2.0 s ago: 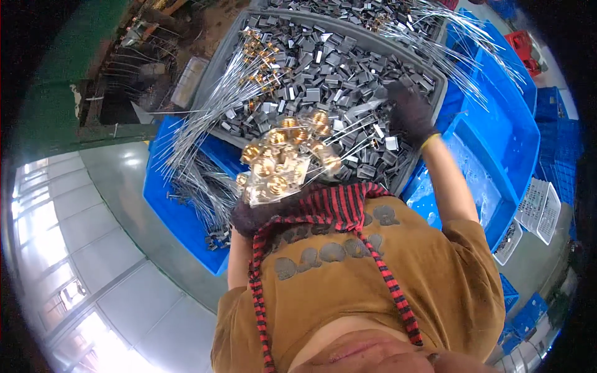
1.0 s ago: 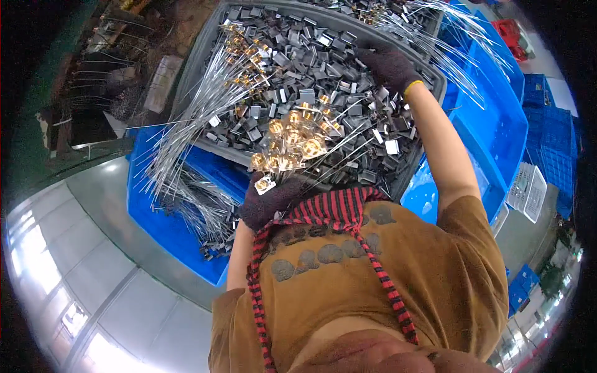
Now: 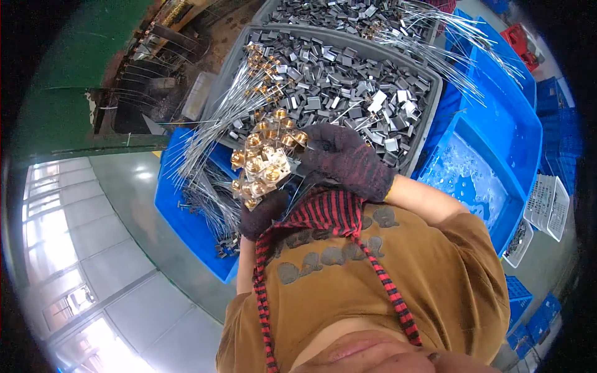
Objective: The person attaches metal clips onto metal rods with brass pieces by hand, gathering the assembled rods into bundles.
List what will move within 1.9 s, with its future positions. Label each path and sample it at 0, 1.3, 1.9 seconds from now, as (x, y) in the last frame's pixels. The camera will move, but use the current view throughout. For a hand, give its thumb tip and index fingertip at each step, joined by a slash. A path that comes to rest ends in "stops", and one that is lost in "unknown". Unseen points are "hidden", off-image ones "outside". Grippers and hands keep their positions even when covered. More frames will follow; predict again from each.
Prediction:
bundle of metal rods with brass pieces: (266, 163) (266, 173) (256, 188)
left hand: (247, 192)/(264, 184) (285, 209)/(278, 190) (277, 215)/(264, 199)
right hand: (308, 151)/(297, 141) (305, 153)/(297, 138) (293, 162)/(281, 145)

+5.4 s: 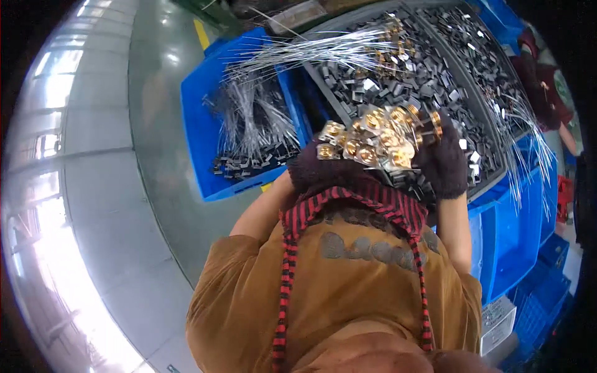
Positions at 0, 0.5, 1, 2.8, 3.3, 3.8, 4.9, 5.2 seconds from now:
bundle of metal rods with brass pieces: (378, 140) (371, 151) (335, 148) (368, 123) (370, 139) (370, 155) (354, 123) (361, 117)
left hand: (354, 168)/(359, 144) (338, 163)/(350, 151) (315, 176)/(321, 158) (326, 152)/(341, 137) (332, 166)/(335, 144) (337, 176)/(337, 159) (313, 157)/(309, 141) (357, 147)/(352, 131)
right hand: (428, 140)/(425, 117) (458, 160)/(459, 149) (483, 161)/(484, 155) (434, 127)/(429, 112) (442, 141)/(438, 122) (485, 175)/(483, 171) (448, 130)/(452, 128) (450, 107)/(448, 98)

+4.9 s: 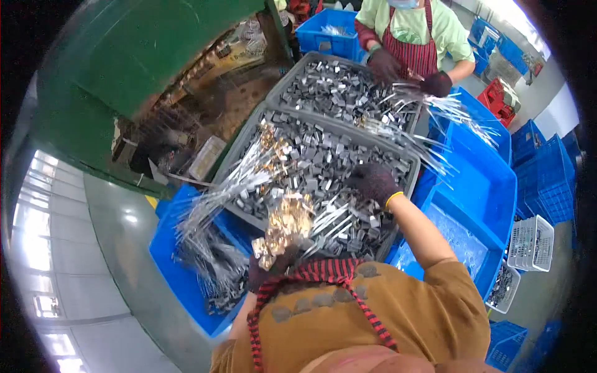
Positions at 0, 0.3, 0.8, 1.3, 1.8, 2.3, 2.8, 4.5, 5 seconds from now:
bundle of metal rods with brass pieces: (288, 224) (287, 218) (282, 218) (273, 214) (269, 219) (273, 222) (279, 225) (283, 215) (274, 226)
left hand: (273, 265)/(264, 255) (295, 242)/(287, 232) (292, 238)/(286, 236) (281, 238)/(278, 230) (281, 242)/(277, 229) (283, 245)/(289, 237) (294, 243)/(291, 228) (263, 235)/(281, 223) (285, 237)/(275, 229)
right hand: (351, 183)/(356, 177) (348, 161)/(344, 155) (349, 150)/(350, 143) (349, 149)/(350, 150) (320, 214)/(310, 205) (314, 212)/(302, 200) (341, 193)/(333, 187) (333, 165)/(331, 158) (350, 197)/(344, 190)

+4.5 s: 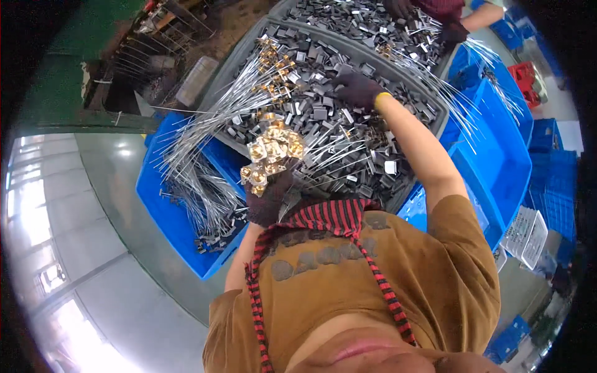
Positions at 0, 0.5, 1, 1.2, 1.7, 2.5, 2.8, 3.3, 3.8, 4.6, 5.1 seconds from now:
bundle of metal rods with brass pieces: (275, 152) (264, 166) (262, 174) (264, 176) (279, 177) (287, 152) (283, 143) (282, 146) (290, 158) (290, 144) (289, 145)
small metal clip: hidden (361, 138) (339, 144) hidden hidden hidden hidden hidden hidden hidden hidden
left hand: (251, 177)/(272, 161) (278, 180)/(266, 169) (278, 198)/(265, 183) (282, 191)/(270, 175) (287, 197)/(286, 182) (295, 171)/(293, 153) (297, 167)/(296, 152) (275, 167)/(288, 153) (300, 181)/(296, 166) (300, 167)/(303, 163) (297, 163)/(295, 153)
right hand: (339, 92)/(337, 83) (362, 138)/(354, 126) (338, 149)/(330, 143) (339, 143)/(329, 131) (359, 156)/(353, 153) (336, 83)/(339, 77) (341, 87)/(341, 77) (361, 94)/(357, 86) (337, 149)/(333, 131) (361, 125)/(364, 120) (331, 80)/(334, 74)

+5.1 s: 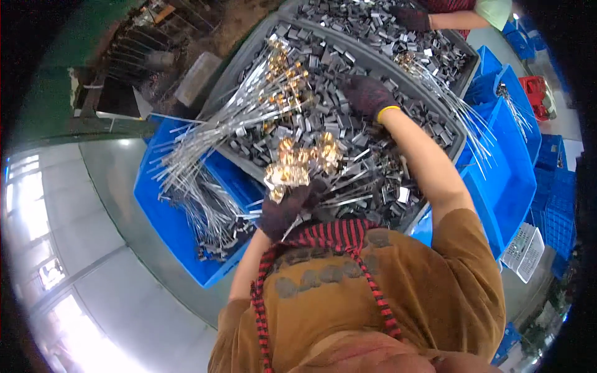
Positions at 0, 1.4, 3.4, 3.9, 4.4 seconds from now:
bundle of metal rods with brass pieces: (298, 166) (293, 183) (289, 168) (290, 173) (298, 173)
left hand: (306, 187)/(305, 175) (286, 192)/(291, 177) (262, 181)/(292, 168) (303, 194)/(297, 177) (307, 193)/(307, 180)
right hand: (346, 92)/(349, 84) (346, 203)/(346, 196) (344, 194)/(343, 177) (344, 188)/(341, 175) (355, 179)/(360, 176)

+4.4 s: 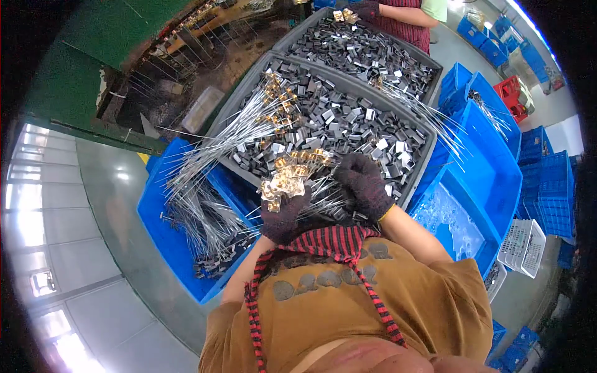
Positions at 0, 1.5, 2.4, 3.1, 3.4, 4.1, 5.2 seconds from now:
bundle of metal rods with brass pieces: (292, 175) (299, 189) (271, 170) (273, 181) (277, 184) (291, 186) (285, 173)
left hand: (300, 196)/(300, 185) (302, 205)/(306, 190) (289, 192)/(287, 177) (291, 195)/(288, 183) (295, 199)/(290, 184) (299, 206)/(296, 190) (292, 188)/(295, 177)
right hand: (340, 175)/(344, 172) (343, 195)/(340, 190) (328, 198)/(330, 174) (328, 186)/(326, 171) (326, 187)/(325, 164) (354, 183)/(354, 179) (341, 168)/(337, 157)

